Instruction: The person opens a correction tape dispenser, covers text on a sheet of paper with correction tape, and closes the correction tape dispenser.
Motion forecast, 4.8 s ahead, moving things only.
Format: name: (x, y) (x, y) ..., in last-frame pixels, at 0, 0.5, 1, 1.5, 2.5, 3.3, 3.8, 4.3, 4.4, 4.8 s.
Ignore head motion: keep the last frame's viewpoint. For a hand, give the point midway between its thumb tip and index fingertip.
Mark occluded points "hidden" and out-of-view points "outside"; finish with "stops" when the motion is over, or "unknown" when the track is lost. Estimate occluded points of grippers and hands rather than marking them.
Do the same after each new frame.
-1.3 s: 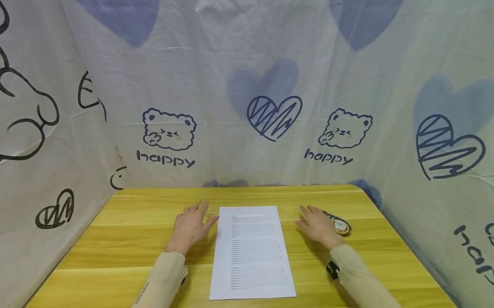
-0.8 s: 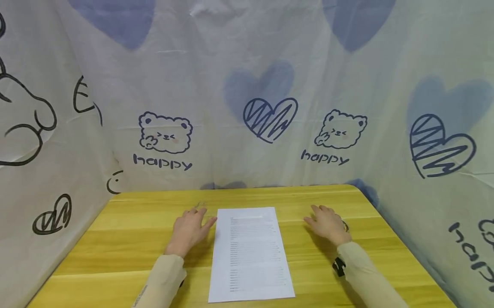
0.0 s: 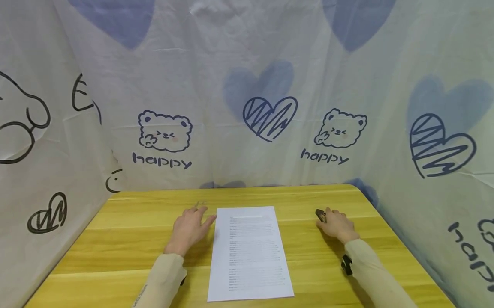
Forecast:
black and yellow correction tape dispenser: (329, 220) (324, 219) (314, 220) (298, 220) (275, 222) (257, 221) (256, 214) (258, 216) (258, 217) (257, 223)
small black dispenser cap: (320, 213) (317, 213) (305, 215) (289, 215) (262, 214) (244, 218) (241, 214) (241, 215) (241, 216) (240, 222)
left hand: (212, 208) (212, 208) (215, 210) (220, 210) (230, 217) (240, 214) (244, 212) (245, 211) (246, 214) (245, 220)
right hand: (316, 213) (315, 214) (305, 217) (291, 217) (266, 216) (250, 219) (249, 212) (250, 209) (250, 211) (249, 216)

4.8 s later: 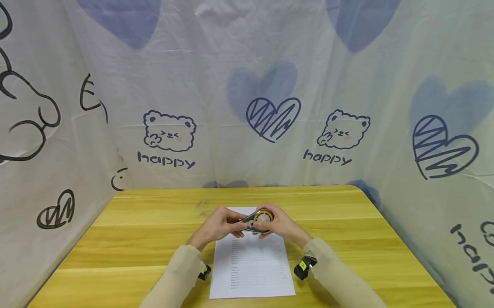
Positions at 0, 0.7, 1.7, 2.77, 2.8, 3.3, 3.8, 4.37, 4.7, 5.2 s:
black and yellow correction tape dispenser: (259, 221) (262, 215) (267, 214) (266, 215) (266, 215) (265, 216) stops
small black dispenser cap: (242, 221) (235, 215) hidden hidden hidden hidden hidden hidden (176, 234) (176, 234)
left hand: (248, 219) (243, 213) (218, 213) (187, 230) (186, 230) (184, 230) (185, 228) (203, 218) (221, 221) (234, 232)
right hand: (251, 215) (255, 211) (260, 210) (258, 214) stops

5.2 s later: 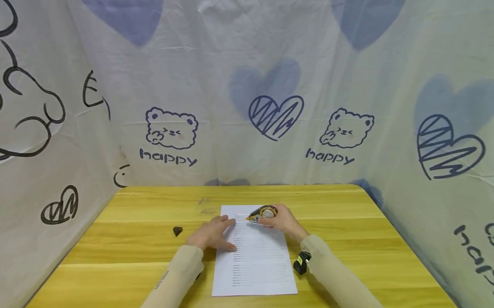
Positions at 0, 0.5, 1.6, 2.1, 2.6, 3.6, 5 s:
black and yellow correction tape dispenser: (263, 214) (263, 214) (253, 214) (252, 214) (251, 213) (253, 213) (258, 213)

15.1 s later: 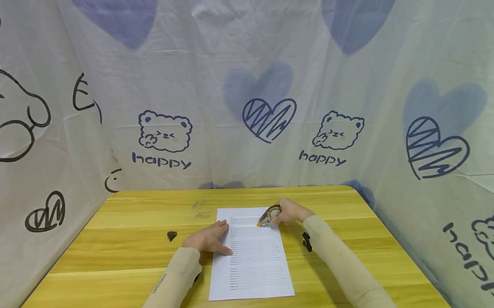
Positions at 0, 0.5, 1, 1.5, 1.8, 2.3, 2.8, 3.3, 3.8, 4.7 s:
black and yellow correction tape dispenser: (270, 216) (271, 215) (271, 215) (273, 215) (274, 215) (275, 215) (276, 215) (276, 215) (277, 216) (281, 213)

